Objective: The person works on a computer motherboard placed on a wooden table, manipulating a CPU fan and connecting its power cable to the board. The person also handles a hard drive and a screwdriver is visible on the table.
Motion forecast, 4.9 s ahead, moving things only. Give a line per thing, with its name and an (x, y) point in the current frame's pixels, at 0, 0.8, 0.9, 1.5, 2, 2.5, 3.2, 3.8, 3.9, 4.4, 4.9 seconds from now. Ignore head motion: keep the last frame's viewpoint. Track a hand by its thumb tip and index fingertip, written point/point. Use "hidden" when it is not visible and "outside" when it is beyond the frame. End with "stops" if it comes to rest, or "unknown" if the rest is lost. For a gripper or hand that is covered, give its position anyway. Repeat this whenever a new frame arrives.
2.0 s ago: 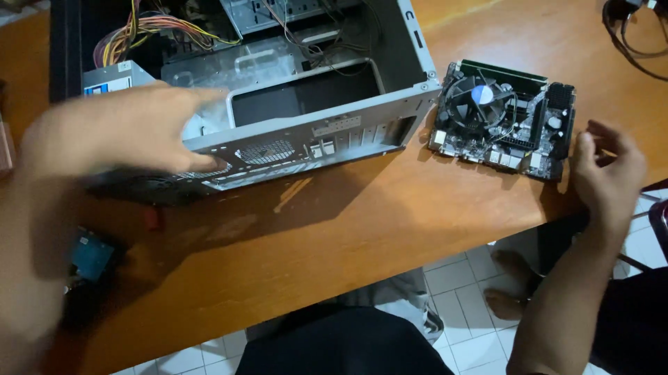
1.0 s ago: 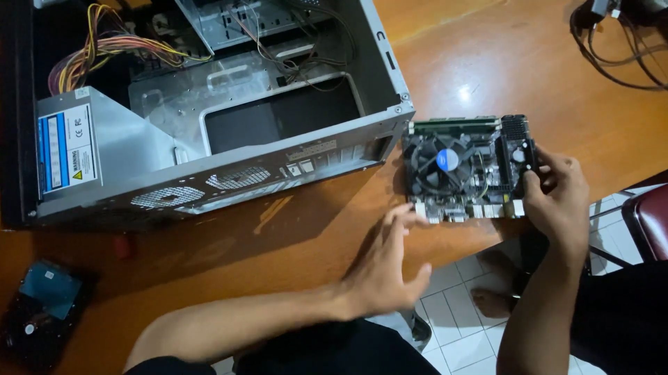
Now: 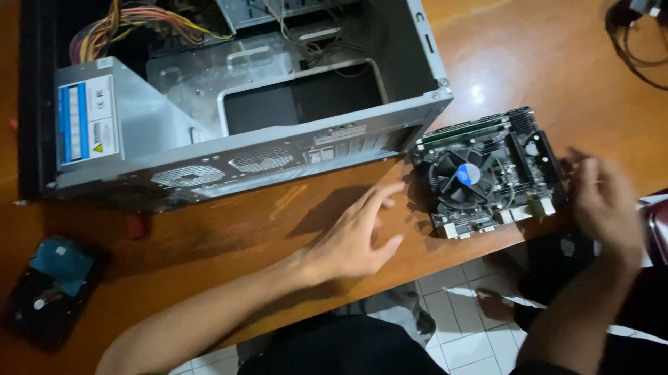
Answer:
motherboard with CPU fan: (488, 173) (487, 184) (486, 185) (484, 184) (484, 183) (484, 194) (485, 201) (487, 202) (485, 202) (482, 202) (476, 201)
left hand: (402, 241)/(402, 186) (405, 197)/(413, 156) (404, 198)/(413, 157) (401, 202)/(408, 154) (419, 203)/(428, 173) (422, 200)/(434, 182) (415, 193)/(417, 178) (418, 187)/(414, 176) (423, 197)/(415, 175) (436, 227)/(420, 176) (428, 230)/(413, 180)
right hand: (584, 159)/(567, 150) (461, 228)/(455, 148) (460, 227)/(456, 150) (455, 216)/(459, 155) (459, 202)/(463, 146) (470, 224)/(472, 161) (455, 236)/(451, 179) (454, 237)/(446, 179) (453, 237)/(446, 180) (447, 238)/(439, 175) (482, 242)/(473, 171)

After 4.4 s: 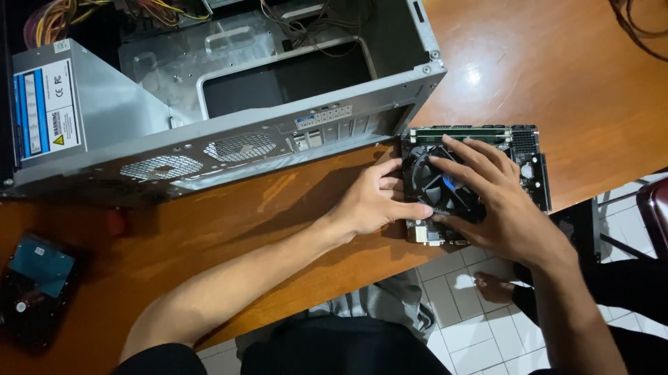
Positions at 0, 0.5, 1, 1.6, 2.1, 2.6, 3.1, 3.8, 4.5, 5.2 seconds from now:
motherboard with CPU fan: (475, 185) (468, 186) (465, 187) (463, 185) (478, 183) (483, 188) (482, 190) (483, 191) stops
left hand: (428, 213)/(412, 161) (420, 216)/(405, 166) (405, 146)/(409, 168) (412, 149)/(408, 165) (442, 172)/(412, 156) (457, 207)/(421, 171) (463, 201)/(424, 173) (475, 199)/(433, 178) (468, 209)/(427, 163) (466, 222)/(424, 177)
right hand: (440, 224)/(431, 159) (475, 227)/(466, 154) (468, 224)/(460, 154) (465, 222)/(459, 152) (504, 178)/(502, 128) (438, 157)/(425, 153) (425, 163)/(430, 159) (436, 168)/(435, 167) (438, 158)/(430, 163) (432, 172)/(425, 169)

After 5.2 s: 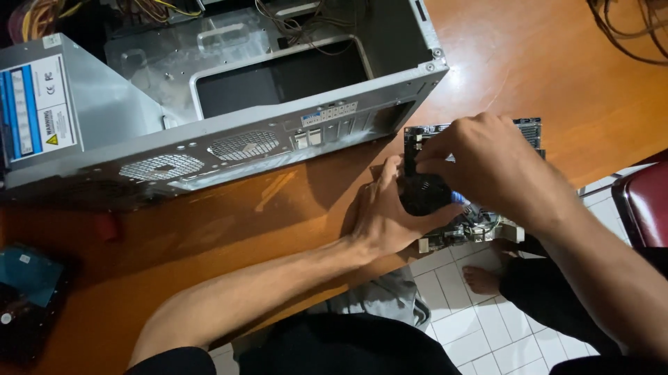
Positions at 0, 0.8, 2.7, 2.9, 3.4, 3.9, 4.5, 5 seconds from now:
motherboard with CPU fan: (476, 184) (461, 189) (231, 155) (225, 156) (231, 152) (230, 151) (229, 144) (206, 148)
open computer case: (214, 92) (209, 85) (407, 33) stops
left hand: (459, 213)/(416, 172) (450, 191)/(402, 163) (179, 165)/(165, 155) (178, 165)/(168, 166) (172, 159)/(153, 158) (126, 142)/(131, 127) (137, 114)/(158, 110) (151, 152)/(164, 108)
right hand: (424, 166)/(417, 164) (371, 120)/(402, 90) unknown

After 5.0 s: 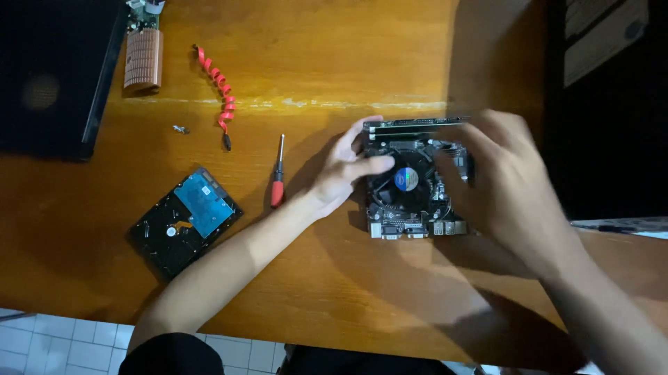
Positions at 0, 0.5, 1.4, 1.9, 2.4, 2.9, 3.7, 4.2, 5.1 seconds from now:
motherboard with CPU fan: (433, 178) (422, 175) (451, 163) (447, 165) (456, 166) (456, 160) (444, 153) (449, 159) (437, 155)
left hand: (388, 165)/(385, 119) (401, 178)/(398, 156) (423, 211)/(409, 145) (404, 185)/(411, 148) (424, 217)/(410, 149) (427, 207)/(404, 153) (419, 191)/(399, 141) (418, 188)/(397, 144) (403, 170)/(397, 138)
right hand: (440, 158)/(438, 136) (386, 160)/(383, 140) (388, 192)/(404, 164) (397, 192)/(397, 166) (396, 190)/(398, 174) (394, 166)/(396, 169) (392, 168)/(409, 147) (399, 152)/(403, 135) (379, 153)/(386, 141)

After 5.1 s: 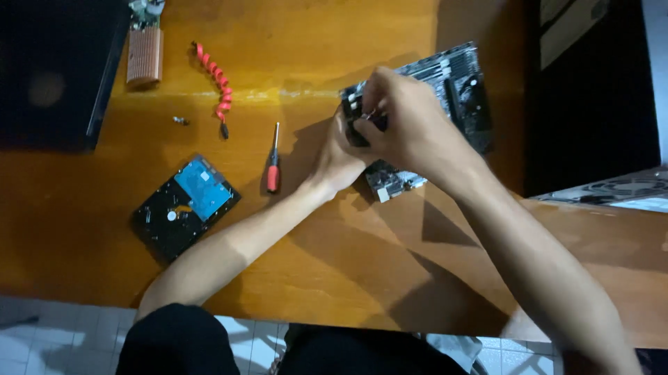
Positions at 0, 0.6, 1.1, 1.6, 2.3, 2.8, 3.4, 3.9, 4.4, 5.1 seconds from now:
motherboard with CPU fan: (420, 121) (408, 124) (406, 123) (416, 108) (405, 116) (401, 122) (394, 128) (397, 125) stops
left hand: (390, 138)/(383, 109) (396, 116)/(384, 120) (391, 117)/(354, 117) (398, 128)/(376, 98) (393, 115)/(366, 116) (390, 113)/(373, 129) (394, 116)/(372, 136) (387, 108)/(389, 110) (387, 109)/(388, 118) (391, 114)/(383, 126)
right hand: (367, 124)/(373, 111) (377, 171)/(384, 164) (419, 155)/(401, 136) (436, 128)/(429, 121) (396, 162)/(372, 155) (392, 167)/(369, 160) (392, 170)/(373, 161) (382, 204)/(384, 149) (385, 188)/(380, 155) (391, 172)/(377, 163)

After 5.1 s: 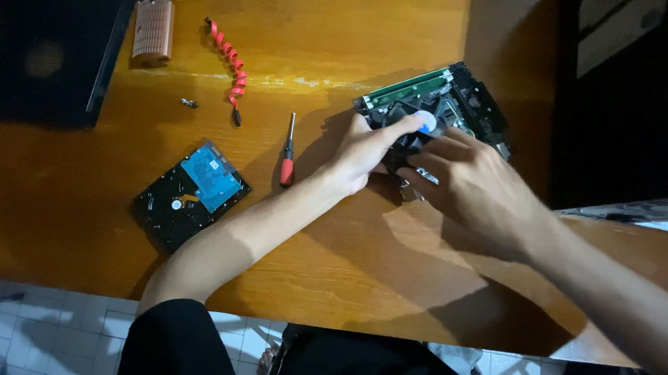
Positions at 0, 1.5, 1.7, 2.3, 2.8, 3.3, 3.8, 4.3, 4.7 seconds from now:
motherboard with CPU fan: (433, 129) (437, 133) (439, 133) (448, 134) (446, 128) (449, 129) (450, 131) (441, 136) (440, 136)
left hand: (427, 117)/(415, 130) (414, 120)/(387, 134) (418, 122)/(389, 134) (436, 107)/(403, 129) (430, 108)/(404, 126) (432, 108)/(404, 126) (431, 111)/(401, 126) (414, 124)/(408, 122) (420, 119)/(398, 116)
right hand: (420, 179)/(405, 169) (403, 171)/(407, 170) (408, 177)/(408, 173) (429, 185)/(409, 165) (424, 173)/(410, 166) (419, 175)/(411, 166) (424, 178)/(412, 156) (514, 156)/(523, 127) (470, 171)/(465, 156)

